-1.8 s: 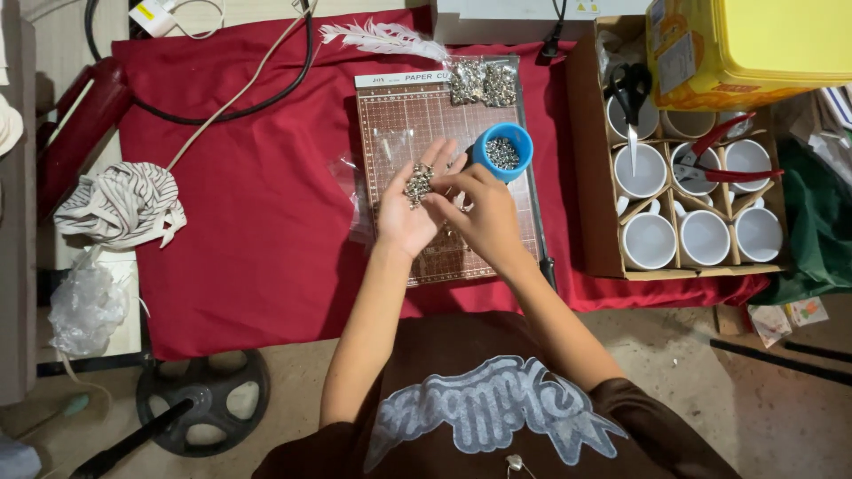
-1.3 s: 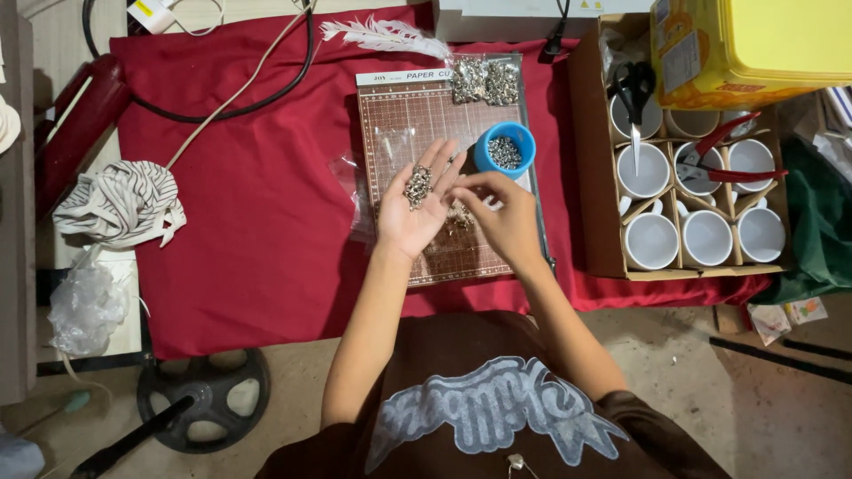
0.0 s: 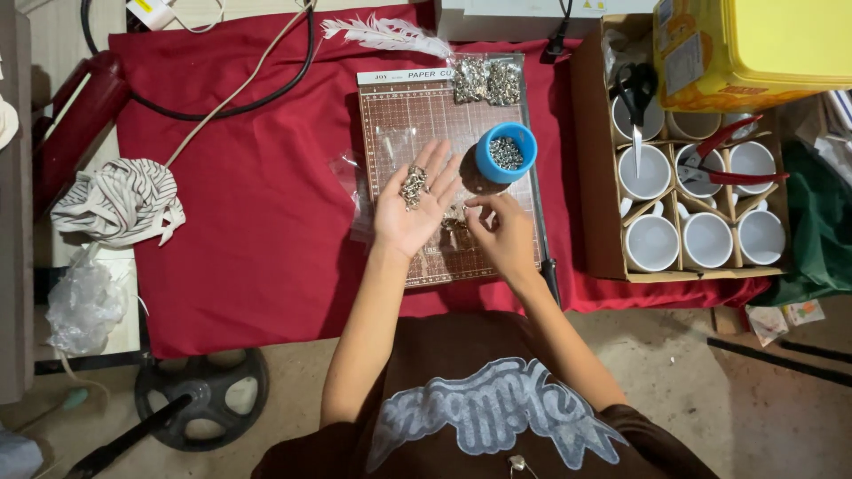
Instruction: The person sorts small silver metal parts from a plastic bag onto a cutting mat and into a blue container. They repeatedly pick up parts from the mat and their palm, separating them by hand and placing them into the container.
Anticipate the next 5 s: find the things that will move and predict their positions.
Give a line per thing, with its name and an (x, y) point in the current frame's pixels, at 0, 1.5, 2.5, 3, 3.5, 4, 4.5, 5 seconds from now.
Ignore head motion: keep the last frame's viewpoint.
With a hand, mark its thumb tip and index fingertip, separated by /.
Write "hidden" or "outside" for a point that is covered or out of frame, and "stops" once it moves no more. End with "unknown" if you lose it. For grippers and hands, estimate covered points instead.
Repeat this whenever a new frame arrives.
handful of small silver metal parts: (413, 185) (418, 191) (408, 190) (400, 187) (395, 177) (391, 163) (393, 154) (402, 149)
left hand: (407, 165)/(434, 141) (410, 167)/(442, 140) (396, 166)/(426, 136) (388, 163)/(414, 132) (383, 153)/(415, 123) (382, 139)/(415, 111) (386, 130)/(421, 103) (393, 125)/(430, 102)
right hand: (470, 210)/(472, 202) (433, 223)/(437, 208) (448, 217)/(456, 204) (467, 206)/(470, 196) (438, 196)/(445, 181) (457, 189)/(461, 181) (448, 189)/(449, 177) (405, 180)/(413, 170)

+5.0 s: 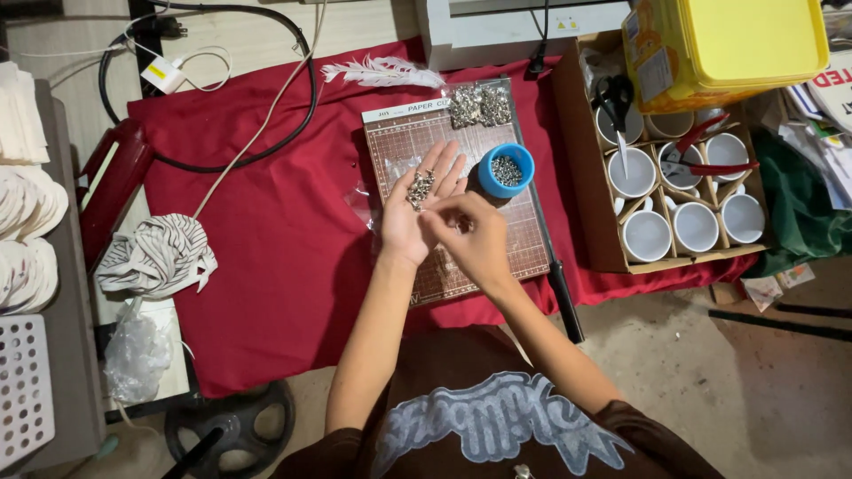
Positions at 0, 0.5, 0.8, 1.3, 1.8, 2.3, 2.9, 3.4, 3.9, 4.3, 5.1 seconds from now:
handful of small silver metal parts: (421, 189) (412, 188) (422, 190) (416, 194) (423, 193) (413, 193) (424, 197) (404, 195) (415, 195) (405, 195) (417, 206)
left hand: (411, 169)/(442, 142) (403, 170)/(431, 142) (412, 173)/(442, 146) (410, 175)/(436, 148) (415, 176)/(443, 152) (404, 176)/(430, 149) (416, 180)/(444, 157) (396, 178)/(420, 153) (407, 181)/(433, 157) (397, 180)/(421, 156) (412, 190)/(442, 172)
right hand: (429, 219)/(435, 209) (454, 221)/(459, 211) (421, 219)/(427, 207) (462, 232)/(465, 225) (423, 220)/(431, 211) (458, 222)/(464, 213) (425, 217)/(431, 209) (461, 227)/(464, 223) (415, 223)/(416, 211) (456, 237)/(458, 232) (446, 200)/(451, 192)

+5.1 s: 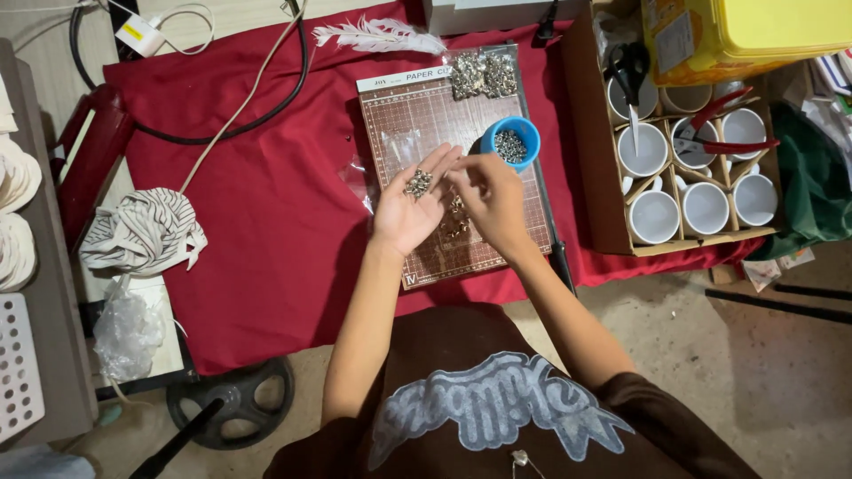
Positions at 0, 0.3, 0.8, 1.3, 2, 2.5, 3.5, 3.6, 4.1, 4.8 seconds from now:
handful of small silver metal parts: (418, 184) (408, 180) (409, 178) (394, 182) (385, 209) (351, 220) (326, 246) (325, 244) (379, 204) (387, 199)
left hand: (414, 166)/(446, 147) (403, 162)/(432, 141) (401, 161)/(430, 135) (386, 163)/(411, 133) (375, 191)/(397, 157) (337, 206)/(352, 169) (309, 235)/(315, 199) (308, 232)/(316, 196) (368, 187)/(385, 154) (379, 183)/(395, 145)
right hand: (450, 179)/(455, 170) (453, 209)/(458, 196) (429, 198)/(437, 191) (503, 248)/(508, 242) (531, 380)/(521, 364) (542, 282)/(552, 269) (351, 130)/(354, 125) (377, 129)/(375, 118) (480, 210)/(482, 204) (531, 196)/(531, 194)

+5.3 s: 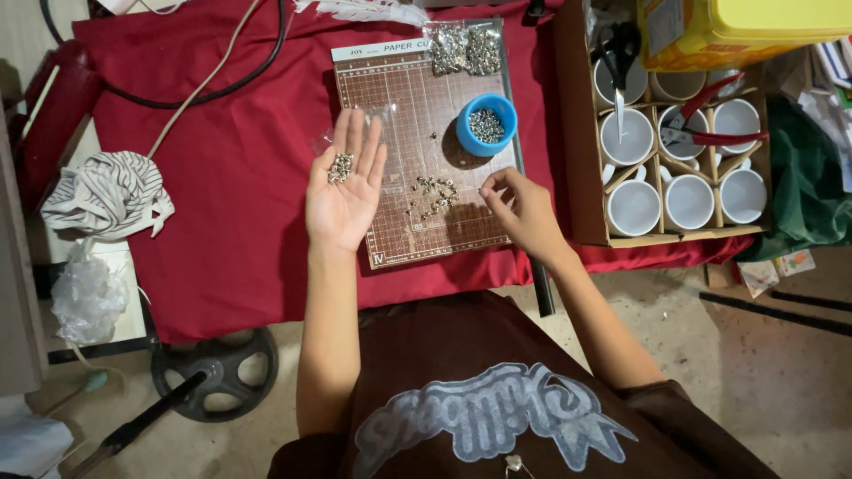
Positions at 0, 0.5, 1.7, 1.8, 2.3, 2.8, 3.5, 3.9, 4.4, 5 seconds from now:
handful of small silver metal parts: (341, 168) (342, 177) (328, 189) (322, 190) (336, 183) (365, 190) (340, 197) (345, 201) (338, 203) (327, 193)
pile of small silver metal parts: (434, 194) (434, 194) (407, 204) (410, 198) (410, 198) (410, 198) (413, 200) stops
small clear plastic zip bag: (381, 137) (381, 137) (381, 137) (381, 137) (381, 137) (381, 137) (381, 137) (381, 137) (381, 137) (381, 115)
left hand: (331, 149)/(346, 111) (331, 160)/(334, 140) (316, 174)/(316, 152) (310, 176)/(308, 153) (325, 166)/(326, 145) (354, 165)/(370, 140) (326, 175)/(340, 146) (332, 179)/(345, 150) (326, 182)/(340, 154) (315, 171)/(327, 142)
right hand: (485, 194)/(490, 189) (463, 195)/(464, 193) (421, 168)/(420, 166) (456, 168)/(454, 163) (469, 189)/(471, 184) (437, 170)/(420, 146) (424, 214)/(411, 185) (390, 213)/(381, 175) (403, 199)/(396, 189) (406, 150)/(394, 127)

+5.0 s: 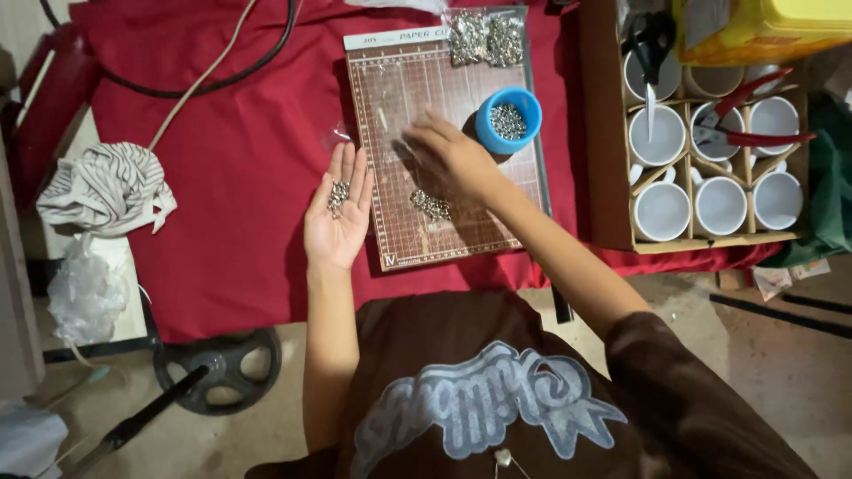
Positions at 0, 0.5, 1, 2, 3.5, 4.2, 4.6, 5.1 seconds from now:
handful of small silver metal parts: (338, 197) (351, 177) (350, 177) (350, 183) (355, 185) hidden hidden (364, 165)
left hand: (327, 174)/(340, 145) (340, 151)/(356, 122) (338, 153)/(353, 124) (341, 157)/(358, 130) (346, 160)/(359, 132) (408, 141)/(448, 124) (408, 124)/(458, 122) (356, 137)/(376, 110)
right hand: (420, 155)/(408, 131) (443, 212)/(441, 199) (458, 219)/(454, 210) (485, 190)/(488, 177) (474, 199)/(476, 189) (334, 200)/(355, 189) (343, 181)/(373, 176) (457, 182)/(460, 174)

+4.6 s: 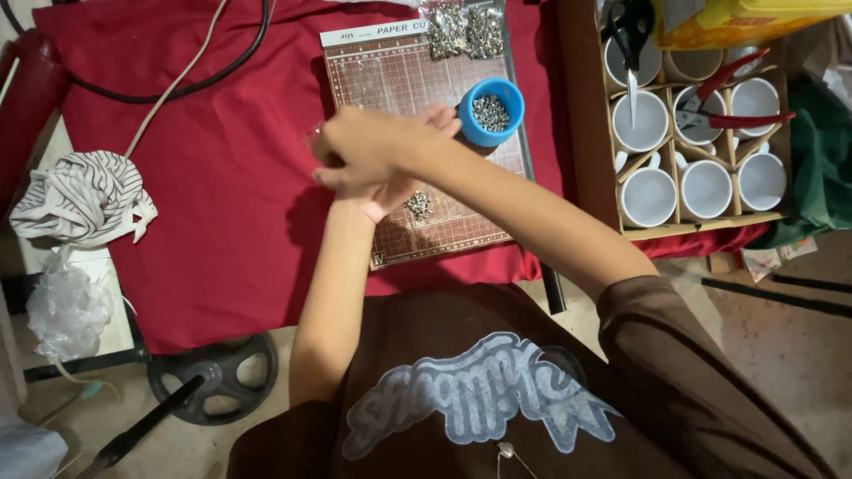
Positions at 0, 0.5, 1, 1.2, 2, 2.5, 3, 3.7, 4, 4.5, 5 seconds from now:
handful of small silver metal parts: hidden (345, 157) (348, 167) (345, 169) (345, 171) (341, 172) (337, 174) (341, 173) (336, 175) stops
left hand: (388, 114)/(439, 109) (335, 129)/(355, 100) (339, 141)/(358, 112) (337, 143)/(355, 115) (337, 144)/(354, 118) (334, 145)/(349, 119) (330, 150)/(343, 122) (334, 148)/(348, 121) (330, 151)/(343, 122) stops
right hand: (325, 175)/(355, 168) (440, 171)/(443, 163) (432, 215)/(437, 210) (453, 202)/(458, 196) (461, 189)/(463, 180) (502, 186)/(507, 168) (450, 188)/(451, 178) (443, 188)/(444, 177) (450, 180)/(448, 168) (451, 180)/(448, 165) (432, 192)/(437, 184)

